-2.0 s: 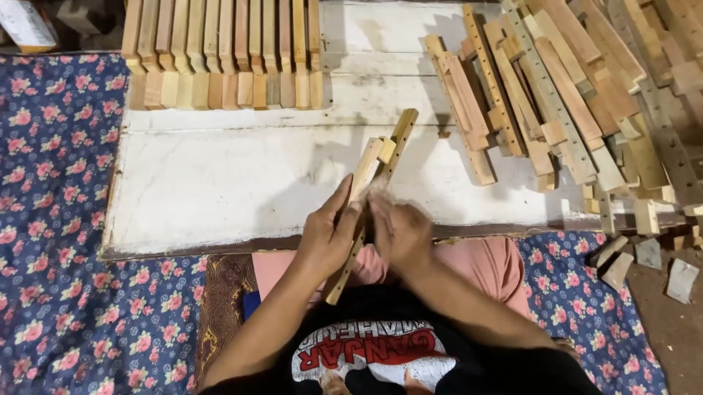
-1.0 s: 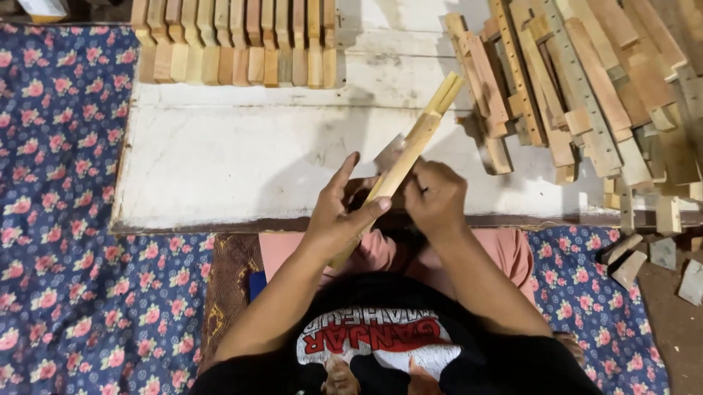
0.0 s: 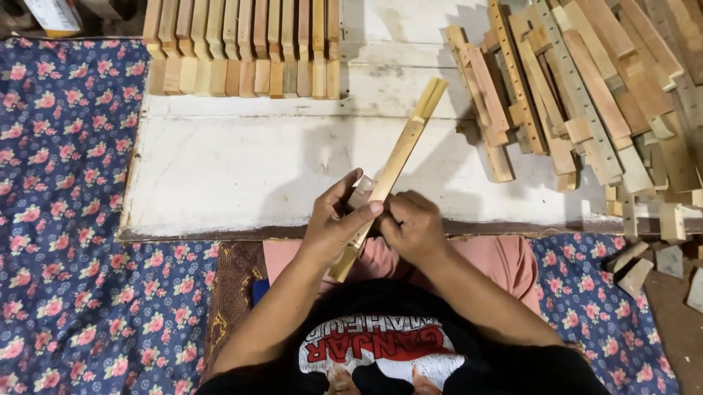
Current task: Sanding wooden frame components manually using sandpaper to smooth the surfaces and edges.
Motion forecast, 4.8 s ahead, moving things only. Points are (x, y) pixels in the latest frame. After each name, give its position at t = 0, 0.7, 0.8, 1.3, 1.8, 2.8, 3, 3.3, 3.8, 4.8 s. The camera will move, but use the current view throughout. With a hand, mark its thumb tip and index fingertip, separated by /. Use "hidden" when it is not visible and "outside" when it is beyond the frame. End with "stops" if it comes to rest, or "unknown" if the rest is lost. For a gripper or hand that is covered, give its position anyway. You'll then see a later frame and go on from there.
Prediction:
yellowish wooden frame with drilled holes: (390, 176) (379, 193) (386, 208) (387, 213) (385, 219) (420, 203) (404, 181) (400, 178) (397, 190) (420, 166)
folded sandpaper piece: (366, 194) (461, 149) (450, 137) (456, 115) (442, 130) (500, 102) (464, 144) (397, 210) (429, 158) (399, 216)
left hand: (381, 207)/(359, 171) (376, 215)/(378, 184) (384, 239)/(388, 200) (390, 255)/(395, 209) (383, 256)/(386, 213) (371, 239)/(381, 254) (372, 218)/(380, 237) (367, 218)/(381, 199) (368, 223)/(384, 203) (383, 239)/(373, 209)
right hand: (384, 208)/(390, 223) (468, 153)/(492, 116) (443, 143)/(462, 115) (441, 120)/(454, 99) (423, 140)/(441, 121) (499, 101)/(492, 125) (457, 162)/(469, 138) (404, 223)/(398, 202) (425, 175)/(425, 162) (393, 214)/(394, 214)

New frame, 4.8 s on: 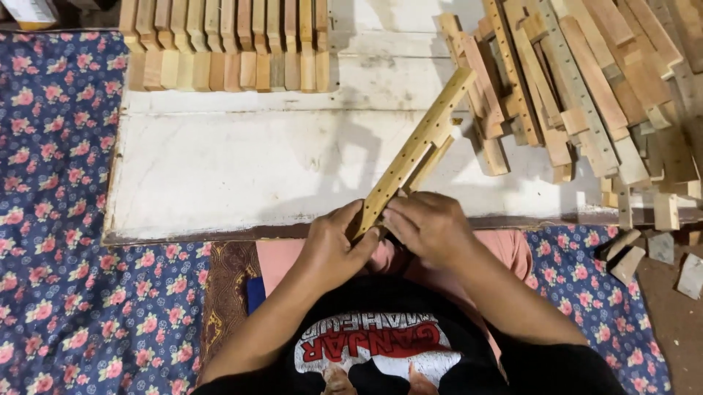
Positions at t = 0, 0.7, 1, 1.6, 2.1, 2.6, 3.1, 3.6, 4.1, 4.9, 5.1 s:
yellowish wooden frame with drilled holes: (413, 159) (411, 147) (407, 157) (416, 146) (414, 151) (418, 156) (368, 133) (349, 112) (382, 201) (375, 209) (379, 204)
folded sandpaper piece: (393, 211) (372, 188) (391, 144) (369, 170) (384, 160) (404, 142) (492, 114) (440, 170) (453, 109) (442, 131) (382, 195)
left hand: (377, 235)/(366, 204) (374, 232)/(370, 220) (380, 234)/(373, 214) (361, 211)/(348, 195) (364, 215)/(350, 200) (361, 209)/(353, 193) (324, 138)/(190, 129) (335, 139)/(352, 132) (365, 212)/(376, 187) (353, 224)/(366, 197) (353, 228)/(363, 197)
right hand: (387, 209)/(388, 209) (368, 187)/(390, 181) (394, 136)/(415, 134) (371, 162)/(384, 167) (390, 157)/(402, 159) (413, 132)/(424, 139) (512, 105)/(502, 118) (440, 167)/(459, 160) (449, 103)/(447, 109) (439, 134)/(433, 133) (403, 201)/(386, 189)

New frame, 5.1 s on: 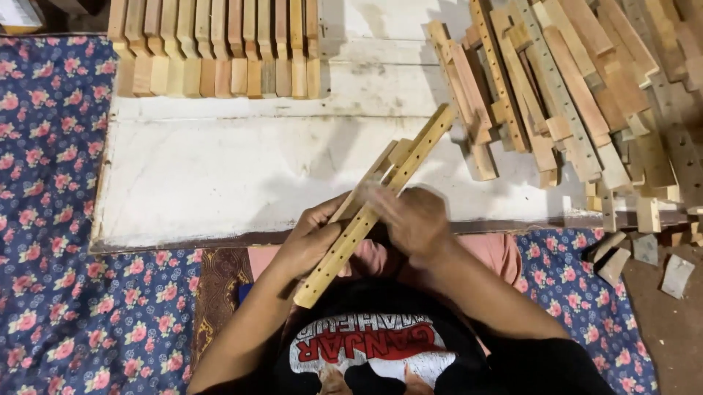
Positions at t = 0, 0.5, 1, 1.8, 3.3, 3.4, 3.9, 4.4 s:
yellowish wooden frame with drilled holes: (371, 204) (372, 200) (372, 207) (383, 204) (395, 196) (389, 199) (385, 196) (385, 186)
folded sandpaper piece: (373, 195) (395, 172) (440, 128) (431, 132) (441, 129) (400, 166) (377, 178) (366, 194)
left hand: (345, 228)/(355, 198) (346, 226)/(349, 185) (350, 233)/(355, 191) (366, 259)/(373, 211) (375, 254)/(353, 209) (378, 252)/(354, 211) (379, 251)/(353, 212) (374, 245)/(350, 210)
right hand: (394, 201)/(378, 190) (401, 184)/(402, 163) (437, 130)/(439, 123) (436, 133)/(434, 123) (450, 121)/(442, 121) (405, 158)/(390, 159) (381, 175)/(377, 178) (371, 189)/(360, 184)

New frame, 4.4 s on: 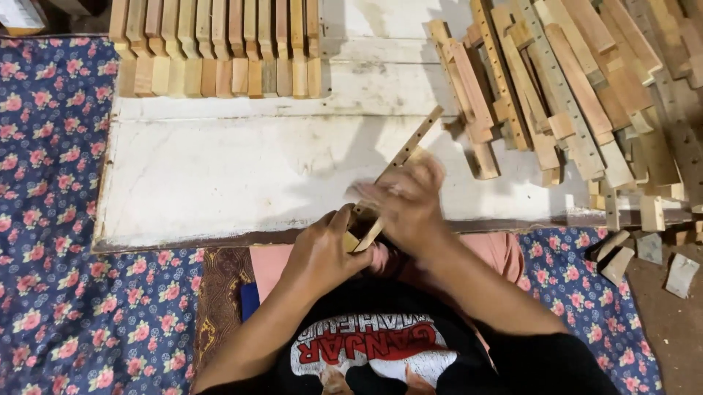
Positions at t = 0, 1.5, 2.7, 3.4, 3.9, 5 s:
yellowish wooden frame with drilled holes: (384, 187) (389, 165) (371, 159) (389, 148) (341, 7) (325, 30)
folded sandpaper piece: (365, 194) (384, 170) (419, 129) (404, 126) hidden (497, 44)
left hand: (374, 246)/(349, 211) (358, 245)/(355, 202) (336, 213)/(349, 185) (327, 152)/(337, 135) (328, 89)/(312, 48) (338, 93)/(324, 47)
right hand: (370, 190)/(359, 185) (384, 171)/(367, 161) (420, 125)/(414, 123) (400, 142)/(397, 137) outside/(374, 15) (459, 73)/(504, 66)

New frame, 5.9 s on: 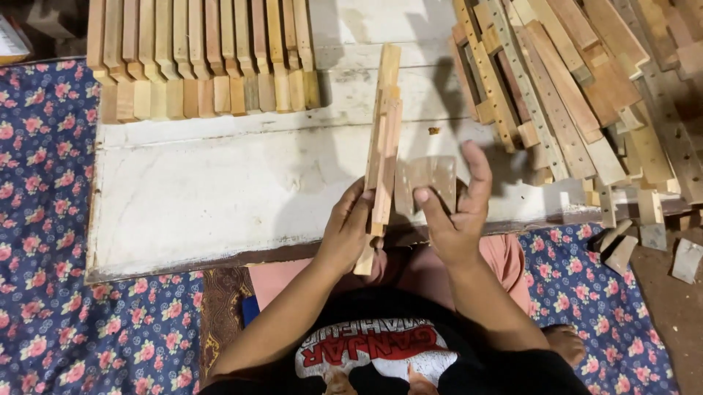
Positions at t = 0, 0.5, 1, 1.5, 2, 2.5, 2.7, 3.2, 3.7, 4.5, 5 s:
folded sandpaper piece: (426, 184) (399, 206) (385, 217) (372, 208) (364, 212) (386, 174) (392, 155) (377, 206) (380, 200) (370, 184) (389, 164)
drilled wooden frame with pinkish handle: (381, 159) (372, 170) (376, 175) (376, 174) (376, 173) (376, 184) (378, 182) (376, 155) (386, 148) (398, 148) (407, 155)
left hand: (369, 190)/(375, 180) (361, 202)/(372, 190) (363, 216)/(371, 188) (360, 217)/(357, 188) (360, 209)/(361, 190) (359, 215)/(368, 190) (362, 213)/(366, 191) (368, 229)/(346, 187) (360, 225)/(350, 200) (371, 223)/(360, 205) (373, 226)/(365, 207)
right hand: (422, 191)/(467, 147) (390, 214)/(398, 204) (373, 225)/(391, 218) (362, 208)/(364, 195) (365, 208)/(363, 196) (383, 174)/(394, 169) (391, 160)/(396, 160) (368, 200)/(377, 187) (379, 204)/(390, 198) (379, 198)/(388, 186) (396, 175)/(405, 163)

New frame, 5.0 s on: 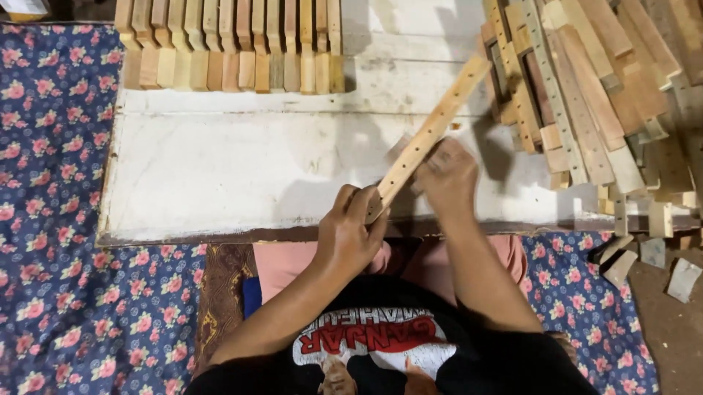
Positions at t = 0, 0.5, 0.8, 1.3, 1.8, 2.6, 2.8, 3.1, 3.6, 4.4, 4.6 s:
folded sandpaper piece: (404, 151) (422, 173) (434, 187) (410, 159) (385, 183) (382, 188) (407, 149) (436, 135) (437, 132) (494, 101) (466, 118)
drilled wooden frame with pinkish handle: (426, 140) (433, 135) (373, 133) (413, 175) (400, 175) (398, 178) (403, 179) (427, 155) (405, 155) (406, 182) (395, 188)
left hand: (385, 211)/(378, 192) (392, 209)/(380, 186) (352, 176)/(369, 178) (375, 208)/(389, 224) (369, 203)/(381, 224) (366, 206)/(377, 226) (372, 206)/(384, 229) (387, 218)/(382, 197) (372, 199)/(379, 225) (367, 240)/(361, 211) (360, 239)/(354, 209)
right hand: (410, 163)/(421, 151) (415, 157)/(422, 163) (421, 177)/(431, 186) (426, 160)/(425, 177) (391, 191)/(399, 199) (387, 193)/(405, 202) (420, 156)/(432, 170) (448, 137)/(443, 139) (432, 134)/(444, 163) (476, 103)/(492, 117) (444, 115)/(467, 117)

